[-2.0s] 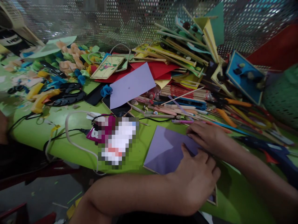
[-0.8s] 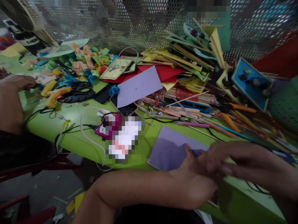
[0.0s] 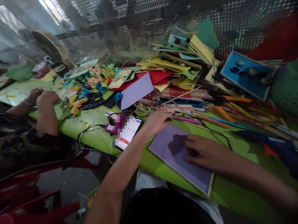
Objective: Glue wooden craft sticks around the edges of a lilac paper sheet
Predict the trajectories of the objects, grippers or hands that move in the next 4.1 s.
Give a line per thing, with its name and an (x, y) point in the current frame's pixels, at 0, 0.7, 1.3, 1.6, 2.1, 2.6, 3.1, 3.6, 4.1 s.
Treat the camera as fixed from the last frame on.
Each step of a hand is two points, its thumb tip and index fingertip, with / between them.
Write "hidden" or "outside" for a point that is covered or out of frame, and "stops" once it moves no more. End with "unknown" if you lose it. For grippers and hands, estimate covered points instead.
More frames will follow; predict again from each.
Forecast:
lilac paper sheet edged with wooden sticks: (183, 154) (187, 160) stops
left hand: (168, 121)/(172, 121) (166, 130)/(167, 131) (166, 129)/(165, 131) (165, 130)/(165, 132) (166, 130)/(165, 132) (164, 127)/(165, 129) (166, 130)/(164, 132) stops
right hand: (186, 157)/(191, 157) (181, 150)/(186, 150) (167, 167)/(160, 144) (166, 167)/(159, 142) (166, 166)/(160, 141) (167, 168)/(160, 143) (166, 166)/(160, 144) stops

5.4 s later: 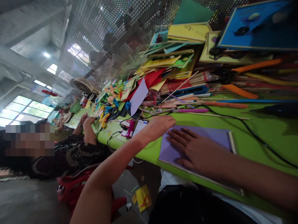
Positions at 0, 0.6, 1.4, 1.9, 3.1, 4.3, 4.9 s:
left hand: (171, 124)/(170, 127) (172, 123)/(171, 124) (171, 124)/(170, 125) (165, 119)/(167, 120) (166, 123)/(164, 126) stops

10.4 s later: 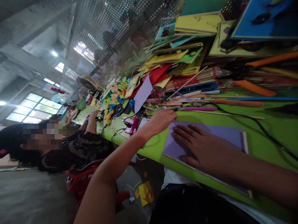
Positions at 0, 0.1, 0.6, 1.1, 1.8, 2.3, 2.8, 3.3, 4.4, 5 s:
left hand: (173, 120)/(172, 121) (174, 119)/(173, 120) (173, 119)/(173, 120) (173, 117)/(173, 119) (173, 118)/(173, 120) (171, 116)/(172, 118) (167, 114)/(168, 115) (159, 159)/(166, 158) (173, 120)/(173, 122) (175, 120)/(174, 119)

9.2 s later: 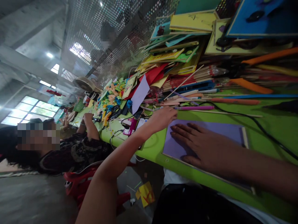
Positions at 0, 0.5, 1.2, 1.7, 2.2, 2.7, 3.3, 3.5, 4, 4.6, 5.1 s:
left hand: (175, 117)/(174, 118) (175, 117)/(174, 118) (174, 116)/(174, 118) (174, 117)/(174, 117) (172, 116)/(174, 116) (175, 118)/(177, 119) (173, 116)/(175, 116) (169, 117)/(169, 119) (150, 164)/(151, 168) (168, 172)/(169, 166) (157, 169)/(158, 171)
right hand: (181, 157)/(171, 134) (182, 155)/(171, 133) (181, 157)/(170, 134) (182, 157)/(170, 133) (182, 157)/(170, 134) (181, 157)/(170, 134) (181, 158)/(171, 134) (181, 157)/(170, 134) (184, 158)/(171, 134) (187, 158)/(172, 135) (190, 158)/(172, 137)

